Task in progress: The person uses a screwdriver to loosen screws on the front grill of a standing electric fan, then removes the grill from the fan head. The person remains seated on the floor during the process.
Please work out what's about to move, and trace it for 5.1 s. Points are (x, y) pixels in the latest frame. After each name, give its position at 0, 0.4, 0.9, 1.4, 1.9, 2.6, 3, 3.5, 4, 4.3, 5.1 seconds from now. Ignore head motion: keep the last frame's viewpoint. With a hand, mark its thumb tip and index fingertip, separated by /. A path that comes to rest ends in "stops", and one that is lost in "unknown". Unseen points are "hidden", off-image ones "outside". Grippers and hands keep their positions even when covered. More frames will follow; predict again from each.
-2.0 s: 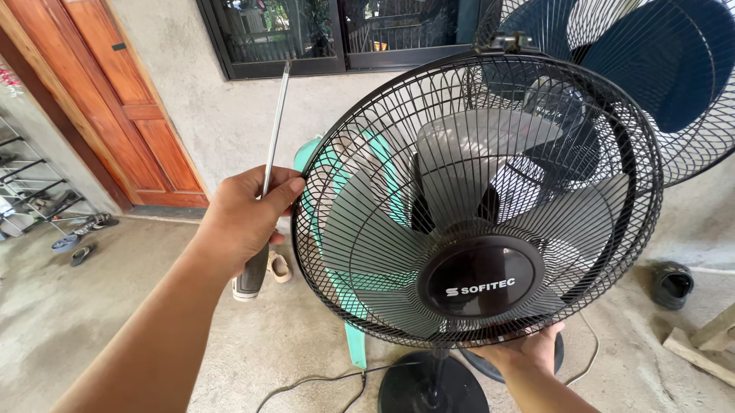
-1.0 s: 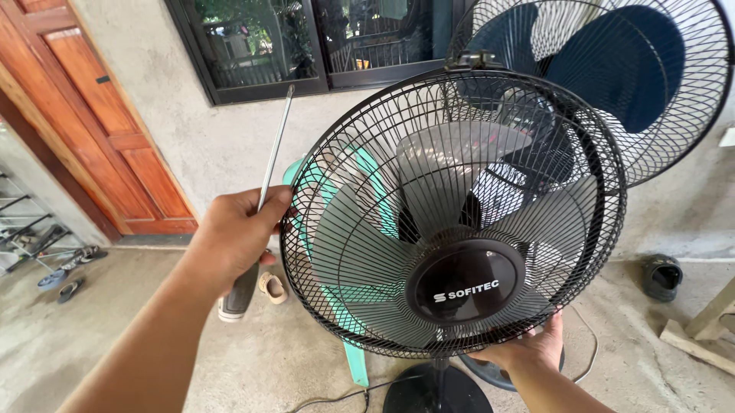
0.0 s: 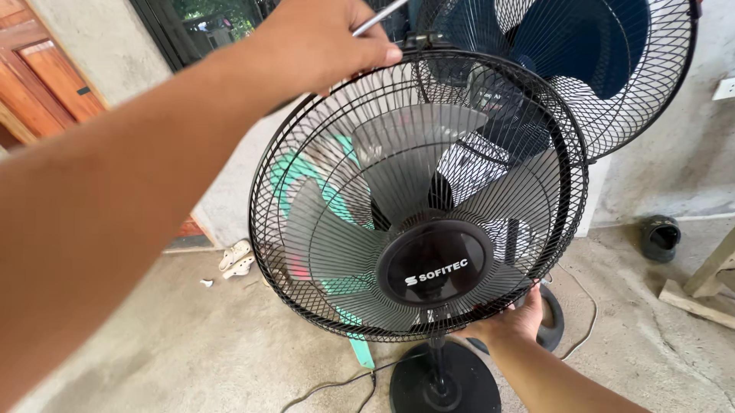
screwdriver with gray handle: (356, 32) (343, 44) (341, 57) (340, 57) (336, 57) (331, 71) (328, 79) (331, 69) (334, 59) (334, 57) (346, 55)
left hand: (393, 58)/(372, 58) (404, 52)/(389, 57) (399, 63)/(388, 65) (393, 69)/(390, 65) (386, 66)/(379, 68) (395, 78)/(389, 66) (394, 87)/(389, 72) (398, 68)/(390, 58) (393, 72)/(388, 61) (389, 69)/(383, 61) (396, 99)/(385, 57)
right hand: (536, 286)/(491, 287) (534, 283)/(486, 288) (534, 282)/(487, 288) (539, 286)/(494, 295) (542, 281)/(499, 301) (543, 282)/(494, 289) (541, 276)/(491, 275) (534, 285)/(492, 290) (536, 299)/(496, 307) (537, 297)/(493, 305) (553, 284)/(496, 302)

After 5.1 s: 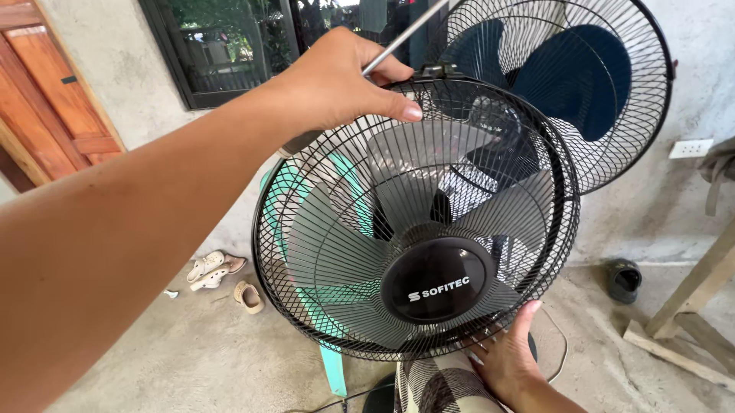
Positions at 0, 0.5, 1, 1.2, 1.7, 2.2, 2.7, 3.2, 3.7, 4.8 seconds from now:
screwdriver with gray handle: (365, 71) (375, 66) (387, 69) (385, 70) (385, 70) (389, 69) (388, 73) (394, 79) (392, 80) (391, 84)
left hand: (411, 115)/(399, 77) (416, 108)/(398, 70) (419, 117)/(397, 72) (418, 118)/(397, 71) (422, 114)/(399, 69) (420, 115)/(395, 70) (418, 117)/(398, 80) (422, 123)/(403, 87) (427, 124)/(401, 82) (426, 128)/(406, 80)
right hand: (537, 301)/(481, 319) (533, 297)/(495, 318) (539, 302)/(494, 331) (537, 311)/(496, 338) (484, 333)/(469, 340) (465, 342)/(460, 338) (463, 345)/(454, 334) (462, 345)/(451, 331) (470, 349)/(453, 339) (475, 339)/(462, 329)

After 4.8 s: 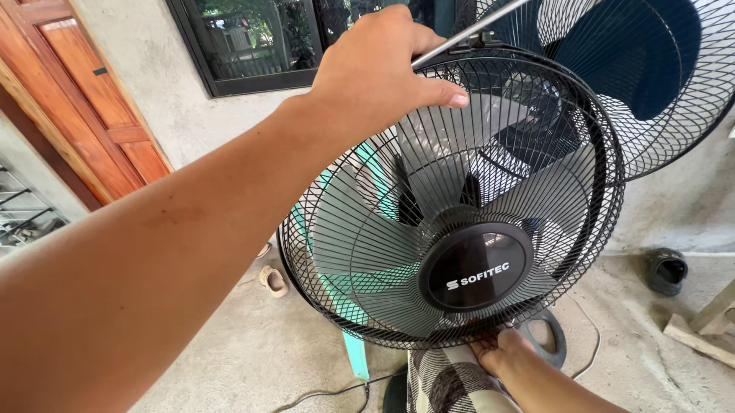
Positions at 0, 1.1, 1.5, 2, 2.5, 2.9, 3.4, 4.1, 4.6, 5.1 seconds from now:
screwdriver with gray handle: (423, 60) (425, 58) (435, 63) (436, 68) (432, 70) (431, 70) (430, 71) (427, 71) stops
left hand: (461, 108)/(439, 55) (462, 108)/(438, 58) (468, 123)/(436, 55) (466, 113)/(435, 41) (467, 91)/(443, 37) (464, 91)/(438, 43) stops
right hand: (501, 331)/(487, 320) (507, 327)/(479, 324) (510, 326)/(477, 325) (508, 332)/(483, 324) (506, 327)/(479, 325) (509, 336)/(490, 331) (507, 326)/(483, 320) (508, 325)/(485, 325) (513, 330)/(489, 330) (526, 309)/(477, 324)

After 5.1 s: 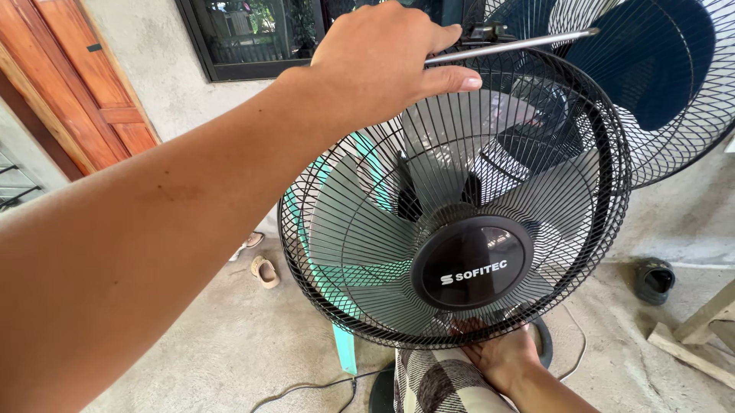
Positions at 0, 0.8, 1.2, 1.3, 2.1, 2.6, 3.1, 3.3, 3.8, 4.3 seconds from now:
screwdriver with gray handle: (440, 59) (394, 67) (240, 178) (229, 219) (261, 301) (273, 310) (280, 333) (299, 343) (281, 339) (325, 53)
black grill retaining ring: (485, 33) (496, 37) (500, 32) (497, 30) (492, 28) (491, 27) (495, 30) (493, 26) stops
left hand: (475, 87)/(454, 35) (437, 122)/(400, 56) (285, 186)/(280, 173) (270, 221)/(273, 209) (290, 280)/(295, 276) (289, 282)/(299, 285) (311, 317)/(309, 299) (330, 326)/(319, 309) (306, 313)/(303, 305) (435, 27)/(404, 35)
right hand: (521, 312)/(471, 324) (564, 311)/(483, 328) stops

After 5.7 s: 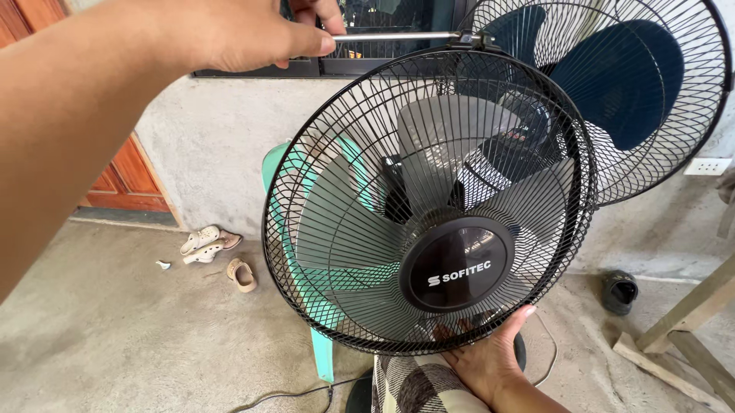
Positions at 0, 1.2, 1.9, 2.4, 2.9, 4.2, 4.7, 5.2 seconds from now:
screwdriver with gray handle: (339, 38) (342, 17) (338, 45) (337, 78) (610, 335) (390, 36) (365, 43) (368, 48)
black Sofitec front fan grill: (436, 212) (437, 210) (442, 208) (440, 234) (688, 329) (441, 223) (439, 215) (443, 216)
black grill retaining ring: (471, 40) (477, 39) (485, 37) (441, 333) hidden (477, 353) (499, 353) (509, 357)
left hand: (337, 43)/(337, 32) (320, 18)/(327, 12) (327, 73)/(346, 44) (385, 89)/(340, 111) (537, 403)/(554, 348) (410, 68)/(403, 58) (396, 65)/(378, 63) (398, 69)/(383, 68)
right hand: (534, 310)/(462, 329) (532, 309)/(457, 331) (533, 309)/(457, 333) (534, 303)/(458, 315) (493, 325)/(464, 327) (490, 349)/(495, 324) (500, 354)/(520, 322) (515, 353)/(537, 311)

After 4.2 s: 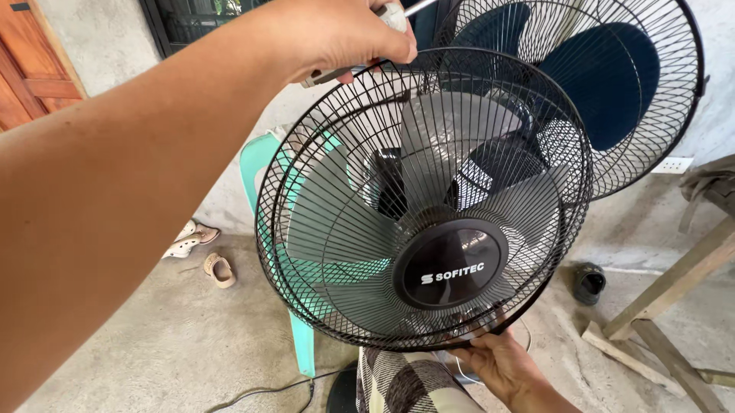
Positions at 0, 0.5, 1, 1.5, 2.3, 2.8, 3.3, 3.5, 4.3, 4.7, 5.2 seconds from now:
screwdriver with gray handle: (385, 25) (359, 32) (361, 37) (365, 32) (374, 29) (376, 32) (378, 30) (380, 32) (261, 74) (301, 54) (330, 41)
black grill retaining ring: (465, 342) (487, 341) (496, 344) (481, 340) (525, 305) (528, 293) (416, 348) (413, 352) (376, 43) (415, 37) (439, 31)
left hand: (405, 58)/(397, 48) (390, 55)/(371, 53) (392, 59)/(376, 58) (391, 54)/(378, 53) (390, 60)/(377, 54) (397, 58)/(385, 50) (395, 59)/(382, 54) (399, 59)/(386, 56) (301, 96)/(292, 100) (332, 86)/(329, 83) (346, 78)/(348, 67)
right hand: (476, 338)/(480, 314) (485, 342)/(503, 312) (500, 341)/(520, 301) (520, 313)/(547, 275) (561, 268)/(565, 233) (539, 279)/(541, 256) (611, 77)/(612, 53) (481, 30)/(471, 44) (478, 18)/(478, 57) (486, 4)/(473, 52) (467, 31)/(468, 58)

